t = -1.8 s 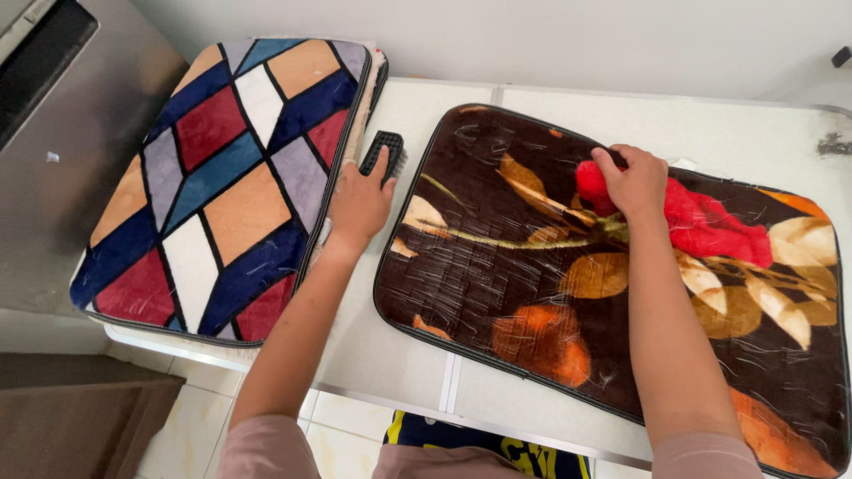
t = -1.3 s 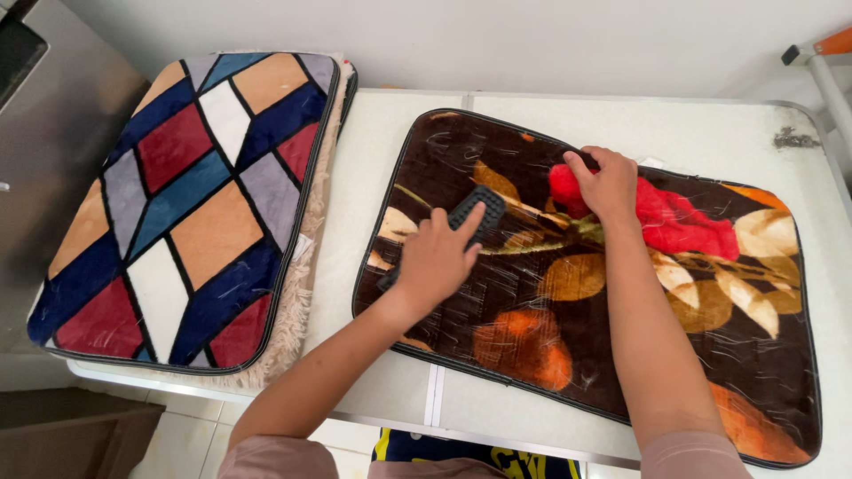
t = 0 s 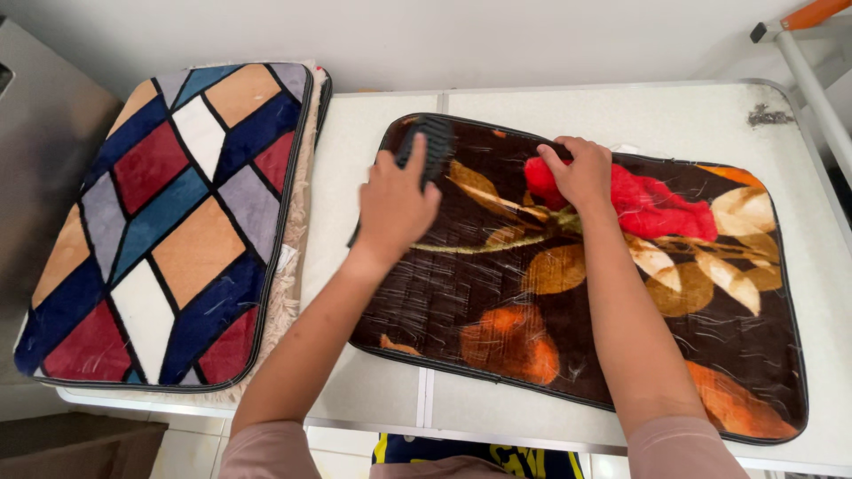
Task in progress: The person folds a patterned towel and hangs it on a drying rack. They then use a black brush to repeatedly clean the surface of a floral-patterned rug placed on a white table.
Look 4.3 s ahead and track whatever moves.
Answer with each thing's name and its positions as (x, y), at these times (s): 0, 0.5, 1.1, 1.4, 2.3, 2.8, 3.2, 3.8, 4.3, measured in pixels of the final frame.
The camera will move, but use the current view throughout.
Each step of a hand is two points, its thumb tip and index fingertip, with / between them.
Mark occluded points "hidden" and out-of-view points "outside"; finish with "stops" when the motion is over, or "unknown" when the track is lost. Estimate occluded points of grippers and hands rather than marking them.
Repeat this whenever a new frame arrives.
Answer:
black scrub brush: (419, 154) (443, 172) (532, 224) (408, 145) (402, 152) (534, 137) (410, 121) (475, 140) (415, 119)
left hand: (431, 186)/(418, 134) (446, 198)/(450, 162) (527, 253)/(545, 215) (420, 172)/(417, 132) (414, 174)/(406, 131) (541, 171)/(538, 115) (427, 140)/(407, 99) (488, 164)/(473, 119) (433, 147)/(406, 97)
right hand: (541, 150)/(558, 145) (541, 153)/(557, 146) (547, 147)/(556, 144) (547, 149)/(553, 148) (549, 144)/(555, 146) (571, 135)/(569, 150) (562, 137)/(565, 154) stops

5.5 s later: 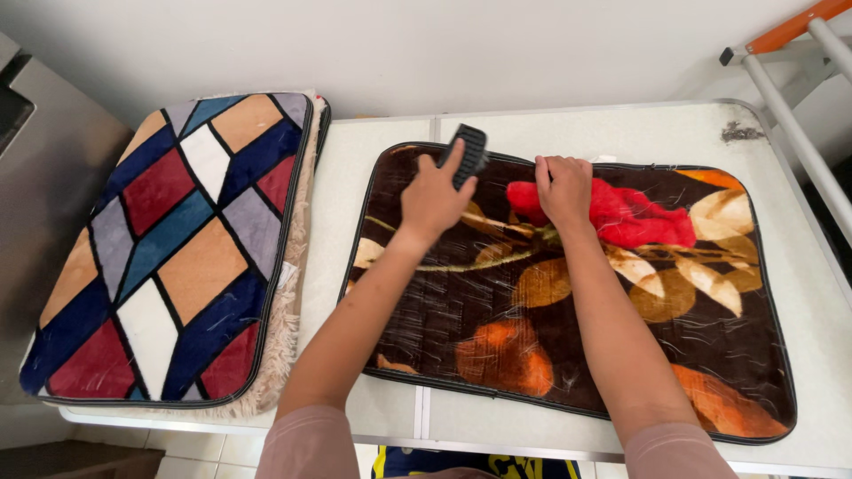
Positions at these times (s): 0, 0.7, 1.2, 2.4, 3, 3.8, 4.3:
black scrub brush: (459, 160) (502, 173) (358, 170) (500, 136) (389, 151) (420, 156) (460, 158)
left hand: (471, 182)/(457, 144) (507, 202)/(495, 151) (378, 179)/(351, 148) (514, 171)/(497, 118) (406, 167)/(384, 132) (432, 178)/(415, 140) (473, 187)/(452, 139)
right hand: (537, 160)/(541, 173) (540, 160)/(543, 173) (538, 161)/(541, 172) (532, 173)/(545, 160) stops

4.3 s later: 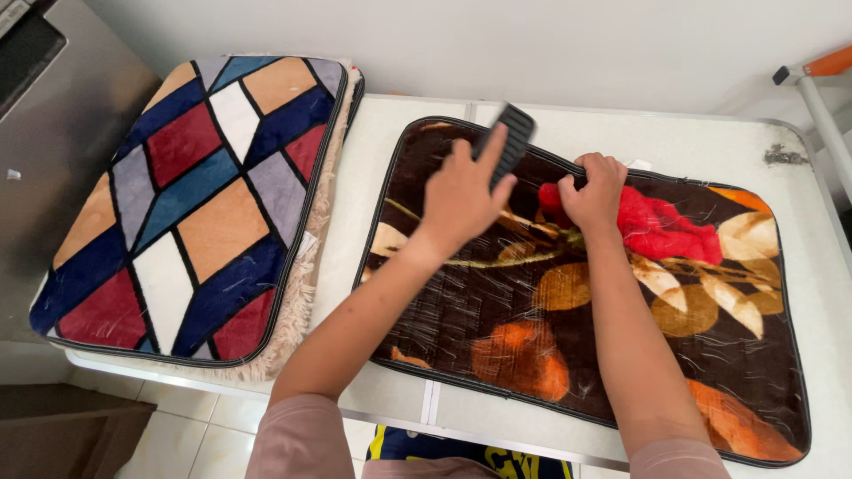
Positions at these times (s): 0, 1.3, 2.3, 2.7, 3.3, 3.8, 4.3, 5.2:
black scrub brush: (502, 148) (416, 137) (472, 162) (459, 135) (412, 142) (516, 210) (405, 142) (403, 156)
left hand: (510, 179)/(496, 127) (431, 156)/(415, 121) (481, 184)/(483, 150) (471, 166)/(464, 123) (427, 157)/(421, 124) (524, 236)/(528, 203) (419, 158)/(407, 131) (414, 170)/(402, 143)

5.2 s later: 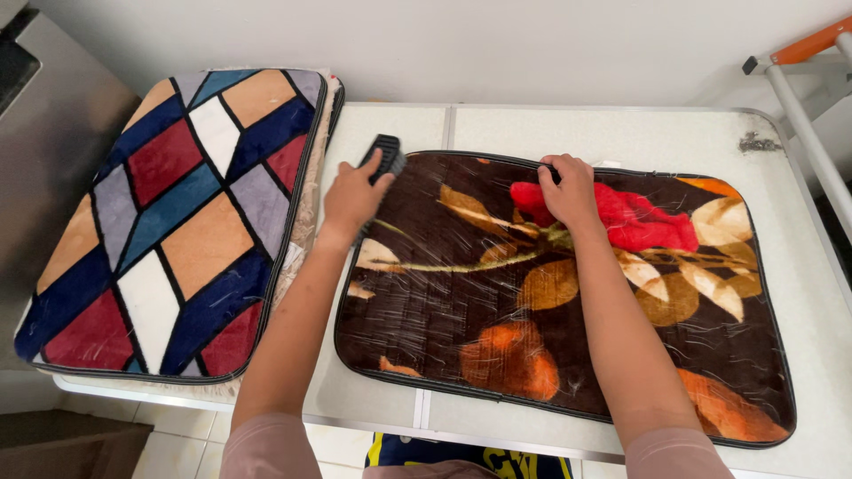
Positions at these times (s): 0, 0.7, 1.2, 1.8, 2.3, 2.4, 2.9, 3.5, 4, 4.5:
black scrub brush: (379, 164) (483, 224) (394, 175) (483, 231) (417, 191) (475, 211) (449, 221) (496, 233) (431, 194) (447, 209)
left hand: (391, 177)/(378, 151) (492, 252)/(491, 217) (414, 196)/(396, 160) (485, 256)/(488, 219) (430, 218)/(416, 175) (478, 251)/(472, 198) (452, 249)/(458, 208) (503, 264)/(510, 221) (447, 225)/(440, 181) (454, 235)/(453, 197)

